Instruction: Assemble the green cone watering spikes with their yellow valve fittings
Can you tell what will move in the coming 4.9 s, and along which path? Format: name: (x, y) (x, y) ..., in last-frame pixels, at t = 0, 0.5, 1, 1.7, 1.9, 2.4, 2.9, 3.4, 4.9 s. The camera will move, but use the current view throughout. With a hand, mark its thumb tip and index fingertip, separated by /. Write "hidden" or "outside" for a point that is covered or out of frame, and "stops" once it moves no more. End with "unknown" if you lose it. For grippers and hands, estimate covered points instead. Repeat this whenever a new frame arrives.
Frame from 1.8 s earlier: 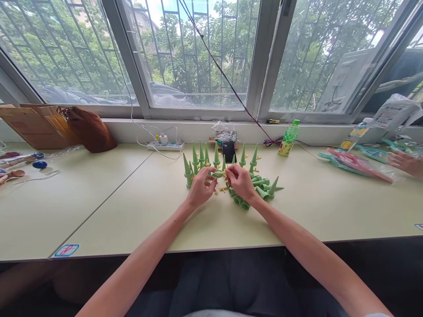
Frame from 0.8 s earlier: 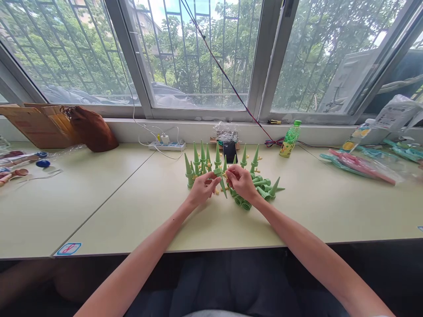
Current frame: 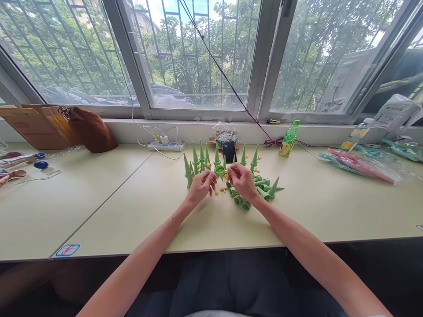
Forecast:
green cone watering spike: (221, 172) (219, 177) (219, 174) (219, 174) (221, 172) (220, 177) (222, 184) (220, 172) (219, 175)
left hand: (217, 173)/(216, 180) (217, 171)/(222, 188) (223, 181)/(220, 183) (221, 180)/(221, 174) (219, 174)/(219, 180) (219, 175)/(221, 188) (222, 180)/(218, 179) (222, 179)/(218, 174) (222, 181)/(222, 178)

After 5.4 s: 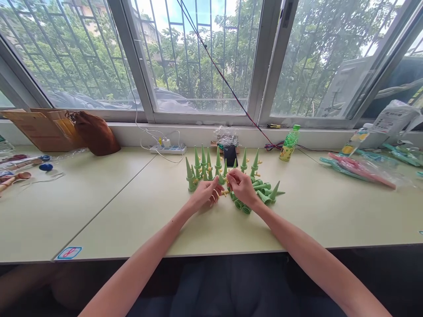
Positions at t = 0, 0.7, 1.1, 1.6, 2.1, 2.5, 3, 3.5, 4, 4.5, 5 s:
green cone watering spike: (221, 179) (224, 184) (224, 187) (221, 181) (222, 175) (220, 180) (221, 178) (222, 179) (224, 177) (221, 182) (224, 187)
left hand: (220, 176)/(223, 192) (223, 181)/(219, 191) (225, 184)/(219, 183) (224, 184)/(220, 177) (215, 173)/(221, 187) (217, 174)/(226, 192) (225, 183)/(220, 188) (225, 186)/(224, 180) (221, 177)/(221, 182) (222, 178)/(223, 193) (226, 185)/(219, 187)

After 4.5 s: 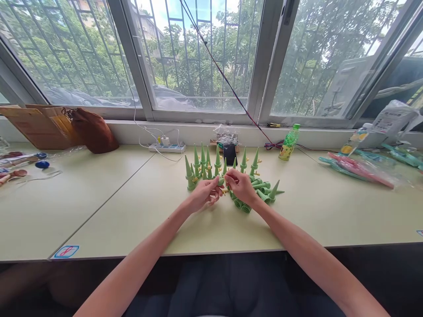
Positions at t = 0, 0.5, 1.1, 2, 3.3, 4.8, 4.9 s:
left hand: (222, 177)/(222, 192) (225, 184)/(219, 186) (226, 185)/(219, 180) (217, 172)/(224, 192) (225, 187)/(225, 184) (223, 180)/(221, 188) (224, 182)/(220, 187)

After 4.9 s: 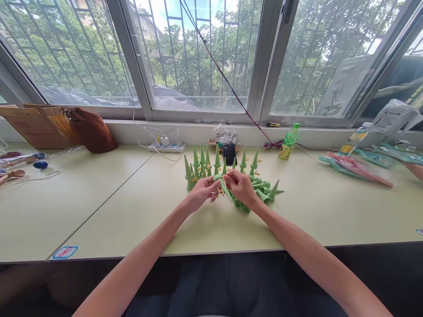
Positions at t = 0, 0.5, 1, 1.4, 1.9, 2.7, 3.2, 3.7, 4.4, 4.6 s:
green cone watering spike: (223, 187) (221, 182) (219, 181) (218, 179) (219, 179) (221, 188) (222, 187) (219, 186) (215, 192) (215, 193)
left hand: (223, 181)/(220, 187) (225, 184)/(218, 177) (223, 185)/(221, 180) (223, 182)/(220, 176) (223, 183)/(220, 178) (220, 183)/(216, 181) (223, 184)/(218, 178) (222, 178)/(219, 176) (223, 180)/(222, 183) (223, 181)/(223, 184)
right hand: (224, 176)/(226, 182) (224, 176)/(226, 182) (224, 175)/(227, 182) (224, 173)/(225, 180) (223, 175)/(228, 185) (222, 177)/(227, 186) (223, 177)/(230, 186) (222, 176)/(228, 187) (220, 181)/(229, 191) (219, 182)/(230, 192)

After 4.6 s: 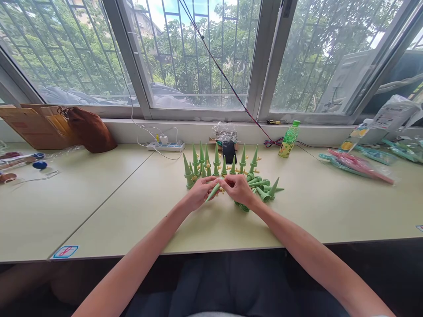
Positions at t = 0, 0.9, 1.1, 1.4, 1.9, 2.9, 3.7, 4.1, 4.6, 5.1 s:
yellow valve fitting: hidden hidden hidden (218, 178) (216, 179) (216, 189) hidden hidden hidden (217, 189)
small yellow valve screw: hidden hidden hidden hidden (218, 191) (220, 189) (222, 178) stops
left hand: (222, 180)/(222, 183) (221, 180)/(219, 187) (221, 178)/(220, 183) (218, 173)/(215, 177) (213, 174)/(210, 177) (213, 184)/(210, 186) (221, 183)/(220, 184) (219, 182)/(219, 185) (217, 180)/(217, 184) (215, 182)/(214, 182)
right hand: (218, 180)/(229, 190) (217, 182)/(229, 191) (216, 181)/(228, 190) (222, 175)/(227, 187) (219, 191)/(214, 193) (221, 188)/(222, 192) (225, 176)/(223, 180) (224, 176)/(222, 180) (224, 176)/(224, 179) (225, 174)/(224, 176)

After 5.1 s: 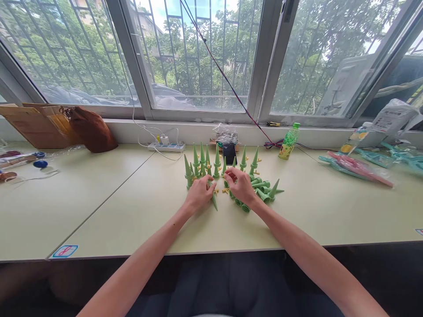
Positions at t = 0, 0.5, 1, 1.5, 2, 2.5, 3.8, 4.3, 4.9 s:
yellow valve fitting: (217, 190) (216, 190) (218, 184) stops
right hand: (226, 175)/(224, 177) (225, 175)/(224, 178) (226, 176)/(225, 178) (225, 178)/(225, 181) (222, 181)/(221, 183) (220, 182)/(221, 183) (219, 182)/(220, 185) (221, 178)/(225, 188) (221, 179)/(226, 188)

